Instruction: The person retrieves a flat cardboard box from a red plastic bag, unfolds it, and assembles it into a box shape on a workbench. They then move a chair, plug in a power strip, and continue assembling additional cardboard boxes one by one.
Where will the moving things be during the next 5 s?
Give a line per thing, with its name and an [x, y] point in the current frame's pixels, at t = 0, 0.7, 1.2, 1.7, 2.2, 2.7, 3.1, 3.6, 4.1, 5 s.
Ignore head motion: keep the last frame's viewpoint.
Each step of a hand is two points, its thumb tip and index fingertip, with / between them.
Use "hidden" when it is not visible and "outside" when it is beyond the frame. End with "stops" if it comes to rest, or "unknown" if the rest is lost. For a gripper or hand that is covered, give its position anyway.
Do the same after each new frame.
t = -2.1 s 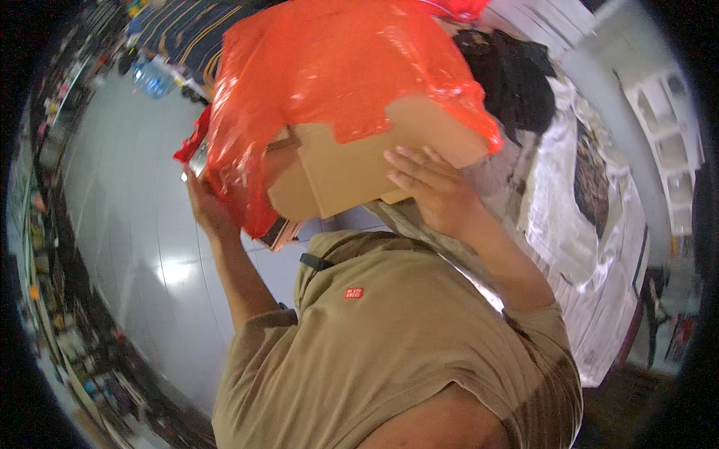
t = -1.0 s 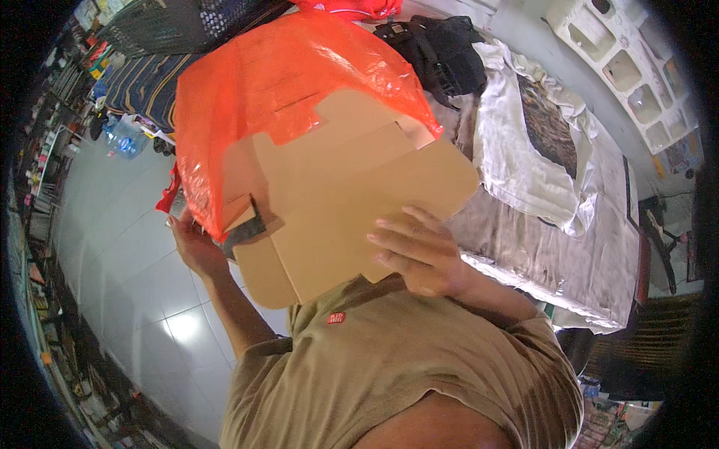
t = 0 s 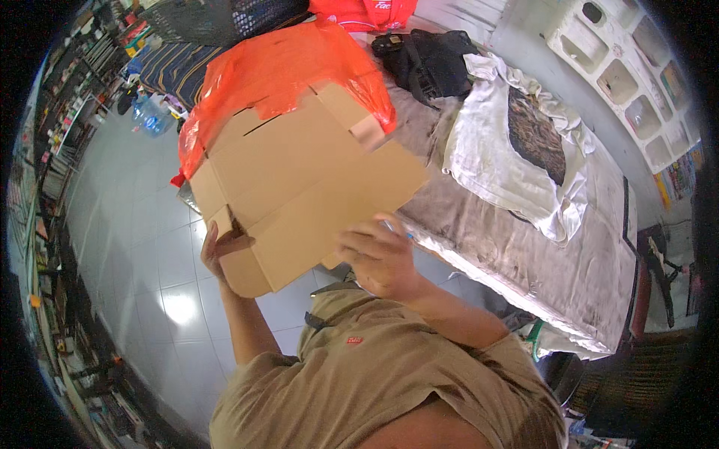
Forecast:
brown cardboard box: [301, 185] [301, 201] [401, 296] [619, 267] [583, 258] [580, 242] [586, 246] [588, 240] [599, 261] [602, 271]
left hand: [209, 225]/[234, 205] [200, 236]/[216, 222] [251, 211]/[272, 194] [556, 283]/[563, 306] [561, 265]/[555, 238] [566, 223]/[553, 196] [548, 283]/[555, 262] [553, 260]/[561, 250] [568, 268]/[572, 263] [560, 299]/[569, 273]
right hand: [351, 255]/[345, 250] [392, 173]/[386, 157] [502, 290]/[503, 279] [599, 326]/[597, 320] [595, 313]/[601, 307] [595, 315]/[598, 302] [599, 283]/[604, 269] [593, 276]/[596, 261] [601, 298]/[605, 293] [609, 304]/[612, 300]

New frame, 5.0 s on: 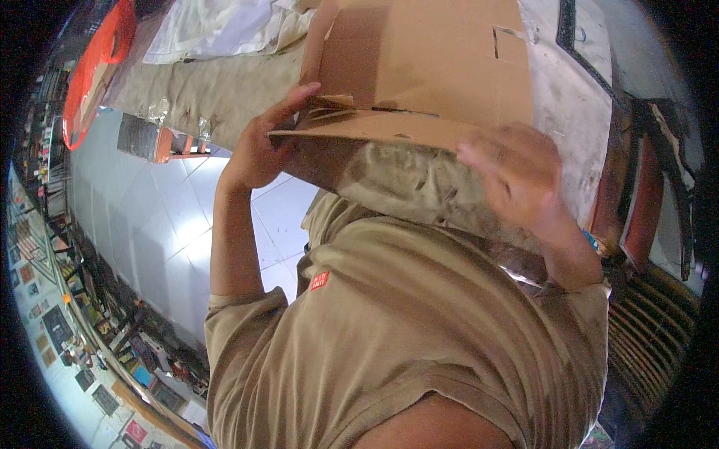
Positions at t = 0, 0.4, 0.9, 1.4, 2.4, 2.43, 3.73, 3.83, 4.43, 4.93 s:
brown cardboard box: [416, 73] [421, 85] [419, 83] [419, 61] [420, 63] [421, 64] [352, 123] [361, 130] [356, 140] [359, 152]
left hand: [307, 141]/[315, 90] [315, 132]/[307, 97] [313, 133]/[304, 93] [326, 126]/[305, 85] [378, 122]/[375, 96] [379, 118]/[375, 93] [275, 71]/[283, 63] [282, 72]/[291, 69] [284, 78]/[286, 63] [234, 57]/[285, 47]
right hand: [471, 162]/[468, 149] [532, 151]/[520, 122] [529, 142]/[527, 127] [506, 140]/[513, 115] [486, 135]/[494, 118] [488, 135]/[495, 118] [461, 191]/[481, 173] [458, 176]/[468, 162] [445, 161]/[451, 156] [529, 226]/[504, 166]

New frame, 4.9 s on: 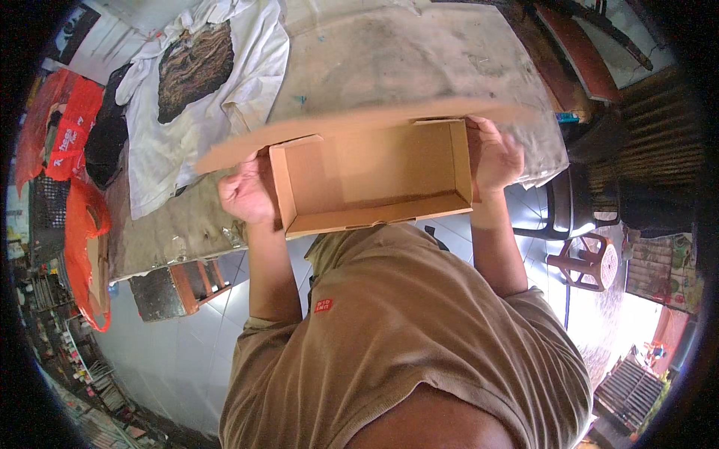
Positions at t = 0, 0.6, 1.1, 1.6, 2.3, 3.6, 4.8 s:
brown cardboard box: [371, 168] [366, 147] [370, 155] [373, 138] [366, 135] [368, 131] [373, 133]
left hand: [226, 162]/[261, 134] [253, 147]/[275, 121] [281, 166]/[270, 143] [350, 185]/[310, 136] [351, 182]/[358, 168] [358, 176]/[356, 169] [343, 177]/[342, 169]
right hand: [513, 130]/[466, 108] [473, 102]/[447, 86] [451, 133]/[457, 107] [428, 166]/[432, 128] [413, 173]/[417, 152] [418, 173]/[419, 157] [459, 169]/[470, 114]

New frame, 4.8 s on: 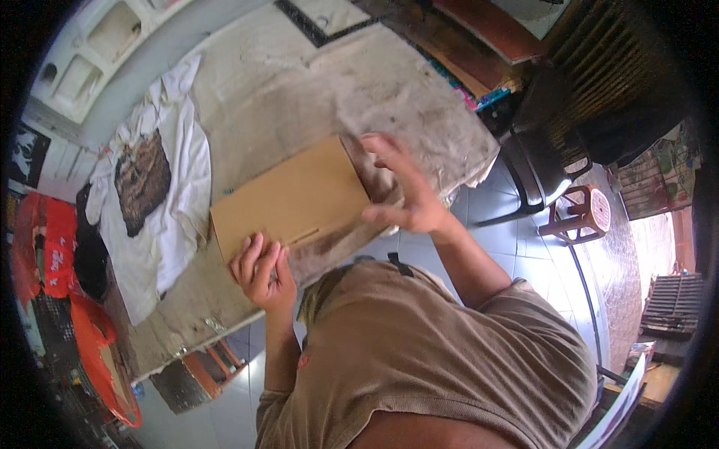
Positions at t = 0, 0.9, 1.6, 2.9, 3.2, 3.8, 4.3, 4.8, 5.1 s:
brown cardboard box: [292, 202] [412, 73] [419, 86] stops
small green rattan chair: [423, 214] [423, 214] [423, 214] [423, 214] [423, 214] [423, 214] [423, 214] [421, 191] [437, 195]
left hand: [281, 249]/[276, 243] [281, 240]/[253, 224] [176, 355]/[162, 358] [139, 369]/[126, 365] [182, 336]/[169, 322] [375, 355]/[377, 338] [390, 217]/[378, 219] [377, 215]/[369, 211] [411, 222]/[396, 212]
right hand: [373, 208]/[366, 151] [427, 118]/[458, 94] [315, 171]/[330, 135] [178, 315]/[167, 306] [242, 335]/[239, 326] [452, 418]/[463, 414] [506, 372]/[514, 366] [524, 358]/[528, 353] [519, 353]/[521, 350]

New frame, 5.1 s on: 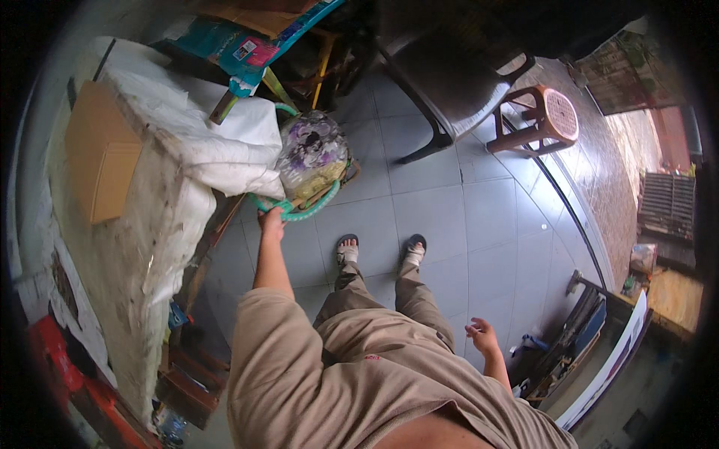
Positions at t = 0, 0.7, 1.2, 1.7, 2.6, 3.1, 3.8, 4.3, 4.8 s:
small green rattan chair: [306, 163] [295, 184] [293, 177] [282, 184] stops
brown plastic armchair: [449, 79] [449, 79] [449, 79] [449, 79] [486, 132] [476, 227] [438, 360] [308, 395] [234, 389]
left hand: [282, 208]/[268, 200] [235, 205]/[223, 198] [231, 200]/[214, 202] [409, 120]/[399, 127] [450, 235]/[443, 237] [474, 297]/[470, 298] [446, 376]/[444, 378] [351, 407]/[350, 409] [288, 396]/[289, 398]
right hand: [465, 328]/[471, 319] [495, 314]/[498, 311] [479, 320]/[485, 312] [504, 294]/[508, 291] [530, 111]/[532, 93] [522, 140]/[522, 137] [492, 210]/[491, 208] [371, 261]/[372, 256] [329, 272]/[333, 268]

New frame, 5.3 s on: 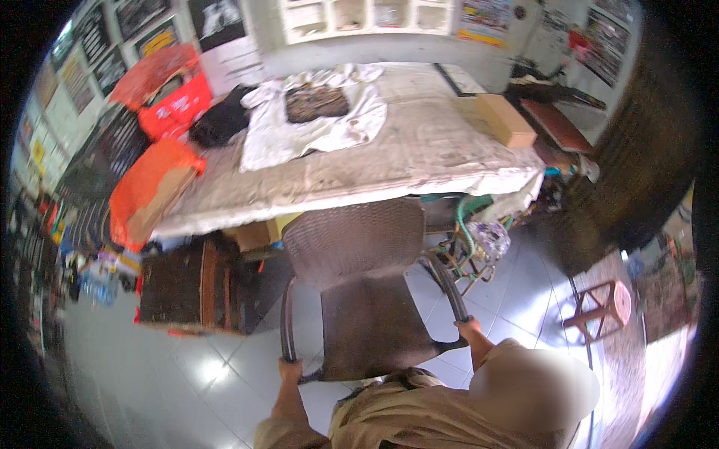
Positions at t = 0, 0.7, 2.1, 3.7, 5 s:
brown plastic armchair: [365, 292] [382, 294] [505, 216] stops
left hand: [303, 359]/[284, 356] [391, 364]/[378, 352] [543, 190]/[541, 186] [552, 99]/[550, 98] [553, 197]/[547, 202]
right hand: [454, 324]/[465, 321] [494, 442]/[498, 445] [583, 308]/[583, 308] outside [584, 167]/[581, 167]

